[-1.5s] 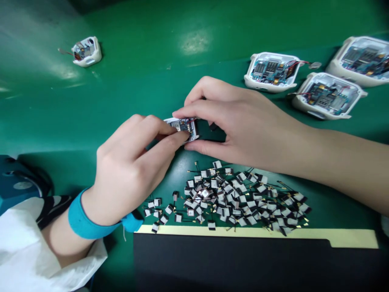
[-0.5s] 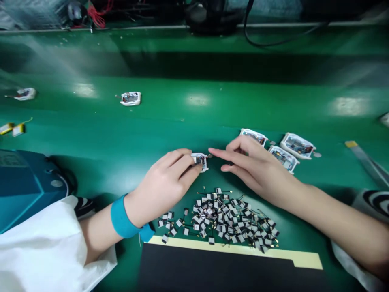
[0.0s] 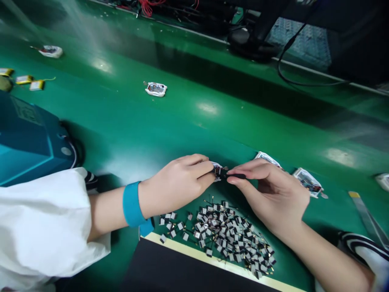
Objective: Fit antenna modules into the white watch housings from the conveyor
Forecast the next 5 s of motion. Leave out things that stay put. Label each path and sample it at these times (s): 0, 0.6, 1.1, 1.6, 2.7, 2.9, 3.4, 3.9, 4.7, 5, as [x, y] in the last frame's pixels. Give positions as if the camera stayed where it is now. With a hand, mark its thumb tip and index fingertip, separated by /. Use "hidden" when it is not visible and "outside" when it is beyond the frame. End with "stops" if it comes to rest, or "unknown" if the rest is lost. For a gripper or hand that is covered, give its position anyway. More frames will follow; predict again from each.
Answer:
thin black pry tool: [234, 175] [244, 172] [245, 171] [244, 171] [245, 173] [244, 174] [232, 182] [227, 176] [261, 165] [246, 169]
left hand: [211, 179]/[213, 178] [211, 179]/[215, 175] [210, 178]/[216, 177] [210, 178]/[217, 177] [212, 179]/[217, 181] [212, 178]/[216, 183] [214, 178]/[211, 181] [216, 176]/[203, 183] [213, 182]/[218, 173] [211, 178]/[216, 164]
right hand: [228, 182]/[238, 181] [240, 175]/[255, 181] [238, 173]/[252, 178] [237, 173]/[251, 178] [239, 177]/[250, 180] [240, 177]/[249, 182] [233, 179]/[238, 193] [224, 173]/[235, 189] [259, 160]/[273, 168] [233, 167]/[236, 167]

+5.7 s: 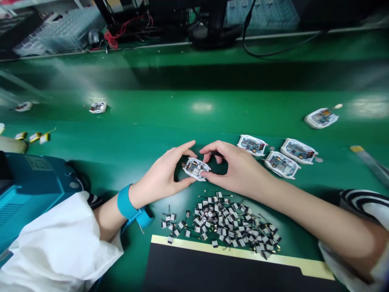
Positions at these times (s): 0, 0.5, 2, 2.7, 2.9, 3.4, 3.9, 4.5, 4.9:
white watch housing: [196, 169] [182, 174] [159, 183] [158, 184] [162, 186] [165, 188] [162, 188] [156, 190] [157, 190]
left hand: [195, 179]/[200, 142] [194, 178]/[194, 146] [197, 185]/[187, 150] [197, 184]/[189, 154] [196, 187]/[191, 155] [196, 187]/[191, 156] stops
right hand: [204, 171]/[200, 157] [200, 168]/[200, 168] [191, 157]/[190, 161] [190, 159]/[194, 165] [189, 159]/[194, 165] [192, 161]/[194, 167] [193, 161]/[195, 168] [197, 162]/[199, 170] [194, 164]/[197, 169]

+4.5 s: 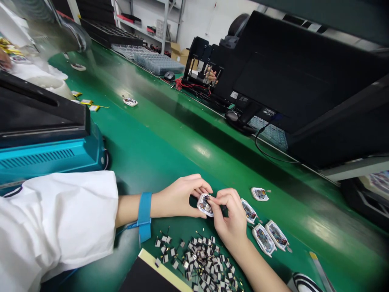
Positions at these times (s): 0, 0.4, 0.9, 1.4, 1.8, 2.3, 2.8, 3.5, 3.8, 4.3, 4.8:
white watch housing: [206, 204] [202, 204] [200, 198] [202, 200] [202, 201] [203, 201] [191, 151] [190, 135] stops
white watch housing: [260, 194] [260, 194] [260, 194] [260, 194] [260, 194] [260, 194] [260, 194] [210, 202] [212, 201] [211, 200] [209, 198]
left hand: [208, 219]/[212, 196] [207, 218]/[211, 194] [204, 211]/[205, 187] [203, 213]/[207, 189] [203, 213]/[207, 190] [203, 213]/[208, 191] [194, 155]/[193, 141] [176, 245]/[186, 249] [177, 238]/[185, 247] [172, 212]/[182, 223] [173, 211]/[181, 209]
right hand: [212, 199]/[214, 206] [209, 200]/[210, 204] [206, 200]/[201, 194] [206, 198]/[203, 196] [204, 196]/[204, 197] [203, 198]/[201, 196] [245, 187]/[246, 170] [192, 208]/[196, 190] [204, 195]/[200, 190] [203, 202]/[200, 189] [200, 207]/[200, 189]

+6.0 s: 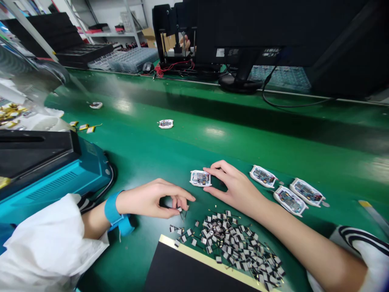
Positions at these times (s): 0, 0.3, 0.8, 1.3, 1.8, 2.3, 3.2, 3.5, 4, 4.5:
small antenna module with wire: [181, 211] [189, 213] [198, 177] hidden hidden hidden hidden hidden hidden hidden
left hand: [181, 212]/[197, 201] [182, 213]/[199, 201] [195, 180]/[202, 178] [197, 183]/[202, 179] [198, 182]/[203, 180] [198, 182]/[203, 179] [198, 182]/[203, 180] [198, 182]/[203, 180] [199, 183]/[203, 182] [194, 180]/[201, 181]
right hand: [207, 188]/[203, 171] [207, 187]/[203, 171] [203, 187]/[198, 169] [203, 186]/[200, 170] [203, 186]/[199, 170] [203, 186]/[199, 169] [204, 186]/[199, 170] [203, 186]/[199, 170] [206, 187]/[199, 167] [221, 175]/[215, 165]

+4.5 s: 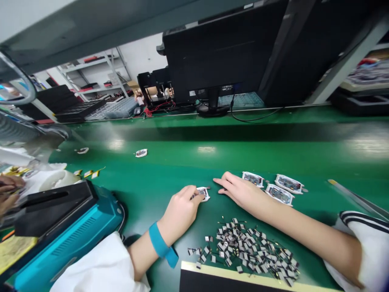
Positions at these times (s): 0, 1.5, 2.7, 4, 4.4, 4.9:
white watch housing: [201, 194] [198, 191] [193, 194] [198, 202] [196, 197] [193, 198]
thin black pry tool: hidden [212, 192] [218, 186] hidden hidden hidden
left hand: [199, 198]/[205, 197] [198, 198]/[203, 198] [192, 199]/[189, 171] [207, 209]/[199, 182] [205, 205]/[199, 183] [206, 206]/[197, 184]
right hand: [220, 187]/[213, 180] [204, 192]/[216, 198] [209, 190]/[208, 191] [206, 194]/[197, 192] [205, 191]/[200, 194] [202, 194]/[202, 196]

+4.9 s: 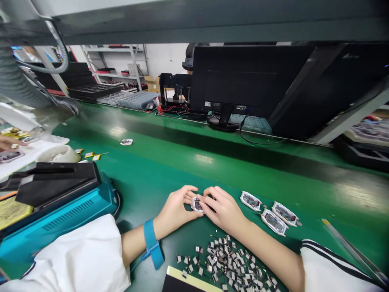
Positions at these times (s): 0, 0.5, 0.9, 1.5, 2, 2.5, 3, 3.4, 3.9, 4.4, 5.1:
white watch housing: [198, 204] [198, 205] [196, 204] [179, 158] stops
white watch housing: [250, 200] [250, 200] [250, 200] [251, 200] [202, 202] [202, 202] [202, 203] [202, 203] [204, 203] stops
small antenna module with wire: hidden hidden hidden hidden hidden [200, 244] [195, 221] hidden hidden hidden hidden
left hand: [203, 215]/[198, 191] [202, 215]/[197, 192] [202, 214]/[197, 191] [183, 164]/[179, 150] [198, 256]/[206, 258] [201, 248]/[210, 239] [191, 223]/[198, 222] [187, 222]/[193, 221] [204, 206]/[207, 207] stops
right hand: [202, 202]/[200, 205] [200, 201]/[197, 200] [194, 201]/[199, 201] [256, 209]/[256, 198] [206, 212]/[205, 197] [207, 212]/[205, 196] [210, 205]/[204, 198] [209, 207]/[204, 197] [205, 212]/[205, 198] [206, 212]/[205, 199] [206, 212]/[207, 200]

